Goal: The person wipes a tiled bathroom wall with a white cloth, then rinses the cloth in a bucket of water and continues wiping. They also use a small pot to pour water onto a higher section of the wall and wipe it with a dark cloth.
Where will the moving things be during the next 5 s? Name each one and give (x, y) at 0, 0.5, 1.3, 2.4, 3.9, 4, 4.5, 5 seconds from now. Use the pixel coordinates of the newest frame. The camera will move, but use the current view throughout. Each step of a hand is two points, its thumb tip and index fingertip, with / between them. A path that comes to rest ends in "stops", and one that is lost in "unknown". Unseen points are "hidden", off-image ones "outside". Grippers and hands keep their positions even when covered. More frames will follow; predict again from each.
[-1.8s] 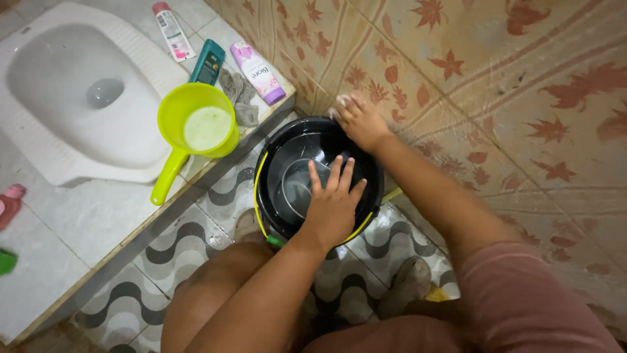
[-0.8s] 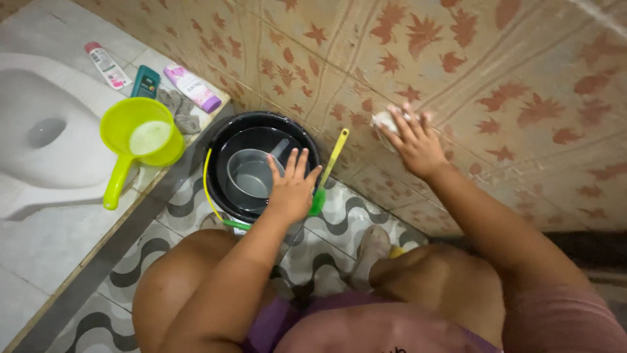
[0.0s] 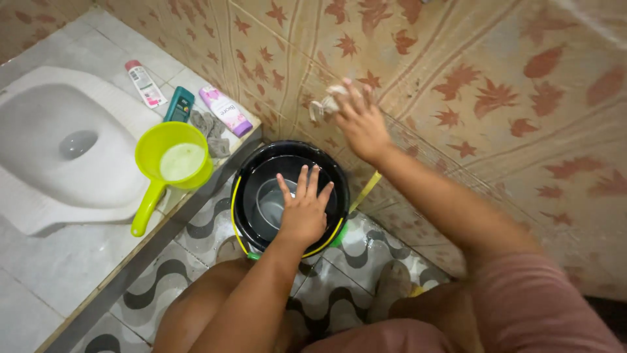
white mesh scrubbing cloth: (330, 101) (461, 149) (430, 99) (474, 91) (462, 175) (424, 189) (294, 170) (191, 156)
left hand: (321, 214)/(330, 184) (334, 219)/(342, 185) (329, 214)/(335, 176) (327, 210)/(338, 171) (318, 238)/(326, 204) (314, 233)/(320, 201) (295, 222)/(293, 214) (290, 231)/(287, 223)
right hand: (348, 128)/(336, 113) (456, 169)/(446, 147) (422, 128)/(427, 114) (464, 123)/(465, 101) (453, 196)/(441, 183) (428, 204)/(417, 196) (302, 180)/(305, 152) (279, 161)/(276, 157)

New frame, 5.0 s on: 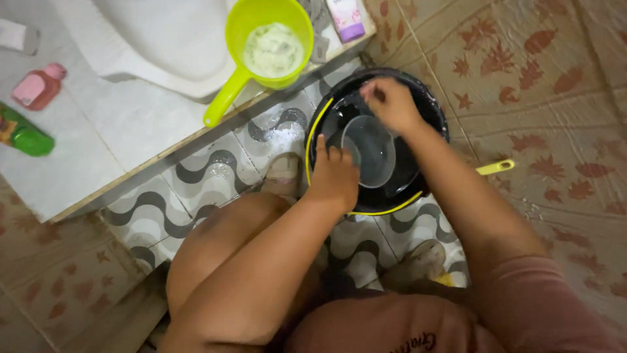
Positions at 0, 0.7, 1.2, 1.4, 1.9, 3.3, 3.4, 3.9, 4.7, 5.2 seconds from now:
gray plastic water dipper: (367, 151) (368, 161) (385, 154) (377, 148) (402, 158) (349, 141) (347, 140) (366, 107) (476, 198) hidden
gray rag: (318, 24) (318, 24) (318, 24) (318, 24) (318, 24) (300, 7) outside outside (485, 238) hidden
left hand: (349, 182)/(348, 171) (349, 174)/(347, 164) (351, 185)/(348, 163) (355, 187)/(352, 167) (376, 154)/(355, 147) (334, 176)/(323, 159) (334, 175)/(323, 157) (343, 151)/(319, 122) (358, 204)/(365, 201) outside
right hand: (367, 95)/(365, 89) (389, 152)/(395, 142) (386, 172)/(396, 168) (386, 168)/(390, 176) (391, 164)/(387, 175) (311, 47)/(307, 43) (323, 26)/(318, 25) (448, 50)/(431, 39) (377, 181)/(368, 155) unknown

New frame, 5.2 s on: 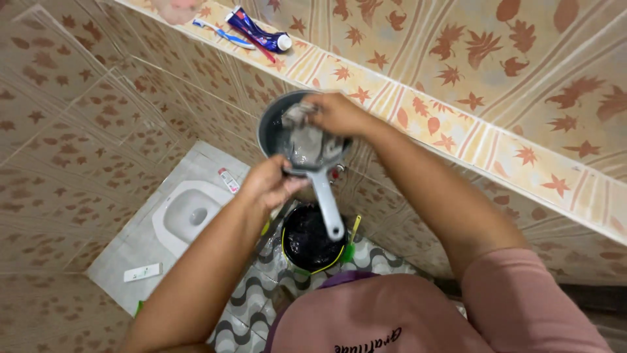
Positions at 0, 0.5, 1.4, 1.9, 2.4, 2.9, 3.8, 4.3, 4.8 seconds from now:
gray plastic water dipper: (304, 132) (272, 126) (327, 164) (332, 176) (395, 217) (415, 231) (378, 203) (341, 198) (332, 185)
gray rag: (309, 132) (328, 57) (453, 116) (385, 95) (561, 181) outside (379, 201) (332, 193) (332, 193)
left hand: (288, 160)/(290, 162) (263, 153)/(272, 145) (311, 186)/(320, 180) (315, 196)/(324, 192) (368, 232)/(377, 228) (387, 243)/(396, 241) (358, 222)/(364, 215) (316, 211)/(314, 195) (308, 222)/(298, 210)
right hand: (308, 119)/(302, 110) (328, 40)/(331, 27) (446, 134)/(454, 118) (372, 117)/(382, 94) (542, 196)/(550, 178) outside (387, 203)/(388, 183) (366, 210)/(362, 200) (352, 201)/(357, 185)

